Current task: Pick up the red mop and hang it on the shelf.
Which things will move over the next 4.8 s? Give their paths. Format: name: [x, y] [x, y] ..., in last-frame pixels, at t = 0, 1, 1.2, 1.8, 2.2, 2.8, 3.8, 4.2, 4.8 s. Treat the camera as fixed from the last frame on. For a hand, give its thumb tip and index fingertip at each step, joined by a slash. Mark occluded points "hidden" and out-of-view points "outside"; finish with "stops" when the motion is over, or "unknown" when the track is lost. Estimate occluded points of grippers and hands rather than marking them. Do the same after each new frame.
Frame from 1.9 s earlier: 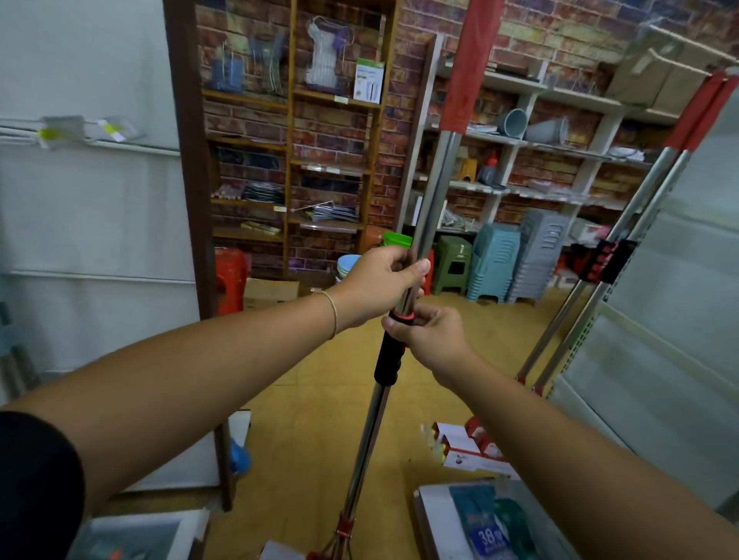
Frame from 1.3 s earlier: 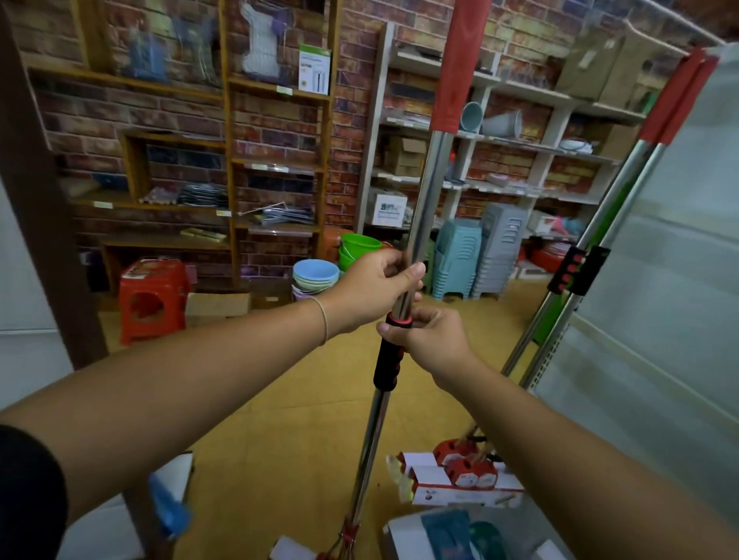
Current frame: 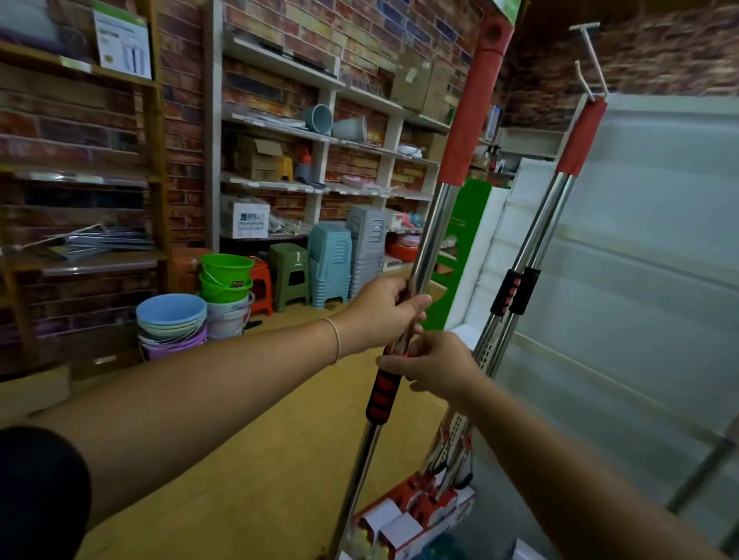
red sponge mop with black grip: [383, 393] [383, 335] [397, 326] [433, 299] [446, 272] [464, 269] [460, 269] [462, 262] [468, 266]
left hand: [427, 295]/[427, 299] [424, 271]/[422, 274] [438, 266]/[436, 267] [477, 258]/[469, 255] [487, 234]/[471, 226] [507, 230]/[490, 226] [535, 154]/[539, 148] [542, 150]/[548, 145] [547, 157]/[552, 152]
right hand: [375, 364]/[405, 362] [422, 208]/[422, 220] [437, 202]/[436, 216] [487, 200]/[481, 209] [497, 177]/[492, 184] [508, 169]/[505, 179] [510, 177]/[502, 184] [513, 172]/[505, 179] [520, 177]/[513, 183]

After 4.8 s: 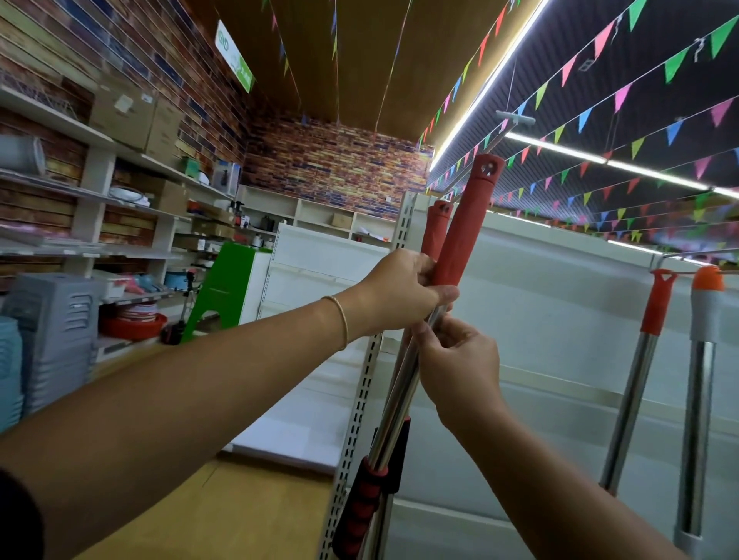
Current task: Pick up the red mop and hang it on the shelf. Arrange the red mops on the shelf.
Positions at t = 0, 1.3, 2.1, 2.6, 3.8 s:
red sponge mop with black grip: [360, 508] [367, 482] [368, 474] [375, 480] [354, 536]
left hand: [453, 291]/[452, 282] [434, 291]/[427, 295] [433, 291]/[422, 294] [425, 315]/[419, 331] outside
right hand: [414, 319]/[407, 329] [405, 321]/[399, 331] [406, 328]/[397, 337] [410, 331]/[402, 343] outside

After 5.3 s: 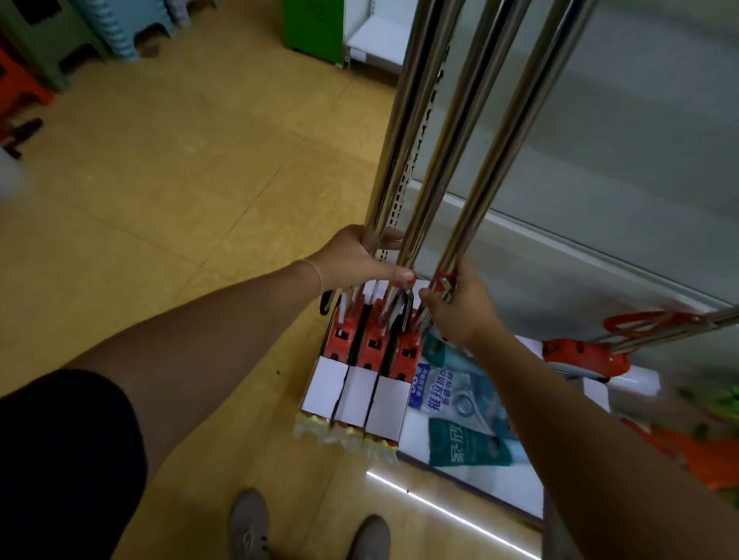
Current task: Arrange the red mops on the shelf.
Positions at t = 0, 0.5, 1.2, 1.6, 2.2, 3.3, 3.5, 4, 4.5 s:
red sponge mop with black grip: [379, 214] [380, 234] [366, 251] [302, 231] [257, 225] [318, 238] [320, 245] [294, 255] [255, 249]
red sponge mop with black grip: [420, 219] [420, 239] [405, 256] [334, 239] [282, 232] [345, 241] [353, 246] [373, 262] [398, 257]
red sponge mop with black grip: [470, 219] [465, 240] [461, 249] [454, 229] [435, 198] [428, 202] [410, 296] stops
left hand: [411, 274]/[396, 251] [411, 277]/[405, 272] [400, 292]/[396, 276] [339, 281]/[325, 259] [287, 269]/[286, 247] [349, 282]/[327, 291] [352, 286]/[347, 277] [324, 291]/[308, 307] [287, 279]/[273, 294]
right hand: [425, 291]/[441, 258] [434, 307]/[439, 272] [439, 308]/[431, 292] [420, 309]/[426, 290] [393, 265]/[415, 255] [408, 251]/[415, 241] [350, 322]/[330, 281] [355, 332]/[357, 316] [364, 332]/[376, 319]

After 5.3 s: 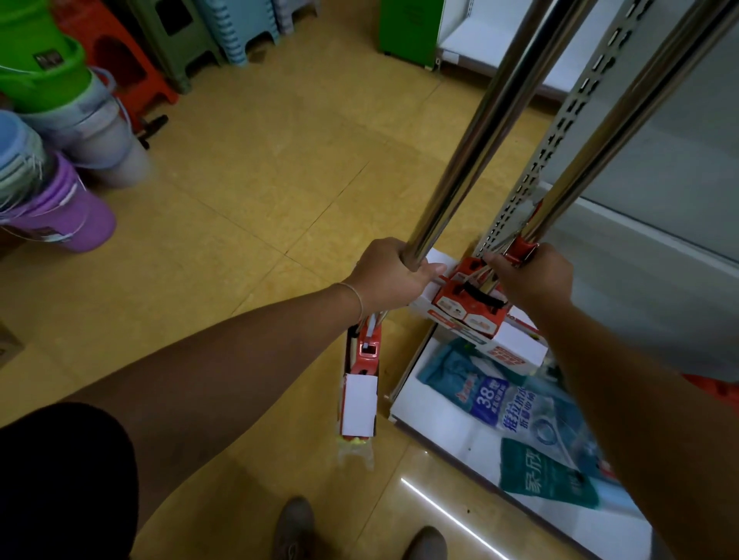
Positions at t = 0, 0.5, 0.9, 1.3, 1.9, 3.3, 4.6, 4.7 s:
red sponge mop with black grip: [430, 229] [450, 227] [479, 240] [521, 252] [551, 228] outside [649, 112] [651, 114]
red sponge mop with black grip: [545, 214] [531, 216] [474, 295] stops
left hand: [444, 264]/[412, 282] [464, 261]/[439, 276] [457, 298]/[468, 286] [503, 312]/[492, 306] [547, 282]/[520, 274] outside [604, 219]/[579, 175] [609, 221]/[580, 180]
right hand: [490, 251]/[507, 258] [491, 251]/[505, 255] [432, 348]/[449, 320] [448, 341]/[466, 315] [511, 326]/[505, 309] [602, 161]/[606, 159] [522, 280]/[550, 241] [532, 277]/[564, 230]

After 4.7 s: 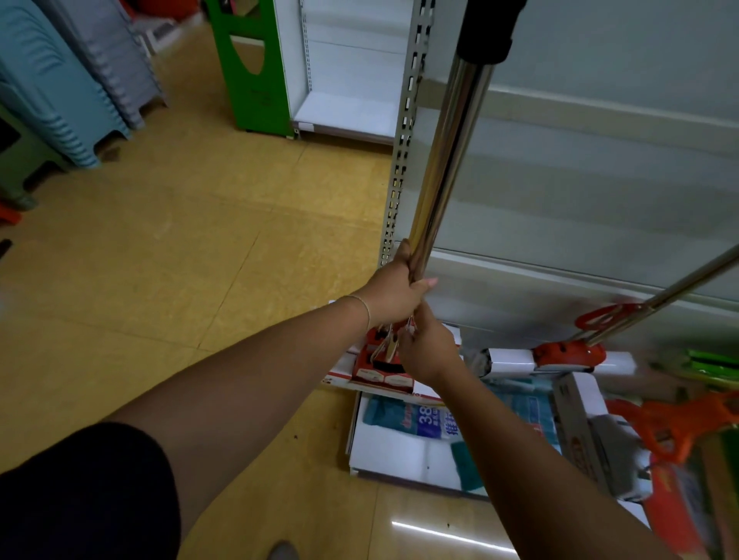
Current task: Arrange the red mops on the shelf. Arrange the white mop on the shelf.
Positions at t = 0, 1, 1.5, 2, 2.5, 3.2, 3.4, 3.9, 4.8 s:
red sponge mop with black grip: [430, 214] [465, 302] stops
white mop with red collar: [658, 300] [658, 300] [658, 300] [658, 300] [658, 300] [658, 300] [658, 300] [658, 300] [719, 265]
left hand: [436, 279]/[413, 249] [499, 290]/[469, 279] outside/[699, 187] outside outside outside outside outside [722, 382]/[721, 394]
right hand: [405, 329]/[415, 287] [501, 334]/[523, 277] [710, 338]/outside outside outside outside outside outside [645, 311]/[648, 303]

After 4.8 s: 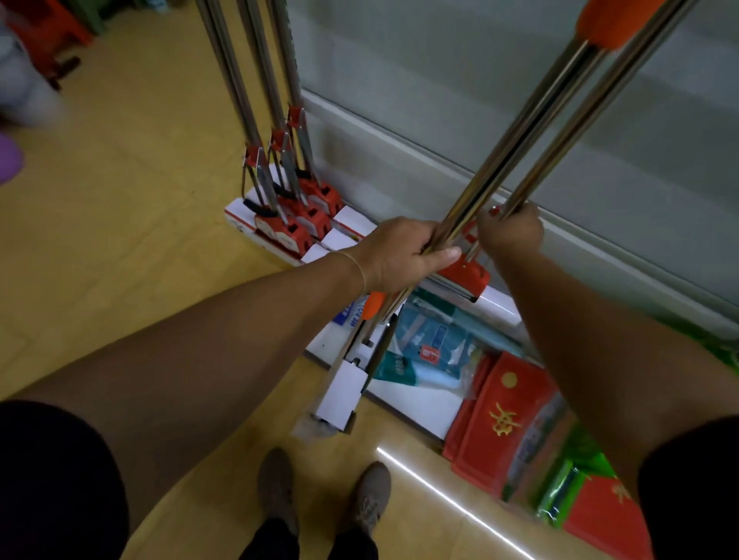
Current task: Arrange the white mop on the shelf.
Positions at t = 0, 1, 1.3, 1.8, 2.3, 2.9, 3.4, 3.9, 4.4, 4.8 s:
white mop with orange and white collar: [497, 171] [435, 173] [423, 176] [410, 185] [396, 190] [409, 195] [433, 194] [447, 173] [456, 169] [460, 167]
white mop with red collar: [554, 156] [571, 197] [569, 194] [566, 187] [555, 194] [535, 195] [524, 190] [532, 173] stops
left hand: [453, 249]/[444, 258] [407, 262]/[385, 270] [396, 270]/[374, 276] [377, 293]/[350, 300] [376, 281]/[349, 287] [387, 281]/[360, 288] [400, 285]/[373, 292] [406, 278]/[382, 283] [409, 275]/[383, 280] [416, 274]/[391, 281]
right hand: [488, 208]/[505, 208] [486, 244]/[502, 254] [486, 251]/[505, 256] [482, 247]/[508, 247] [461, 265]/[477, 267] [445, 262]/[465, 259] [440, 252]/[462, 252] [460, 236]/[465, 228] [457, 249]/[478, 232] [463, 245]/[479, 223]

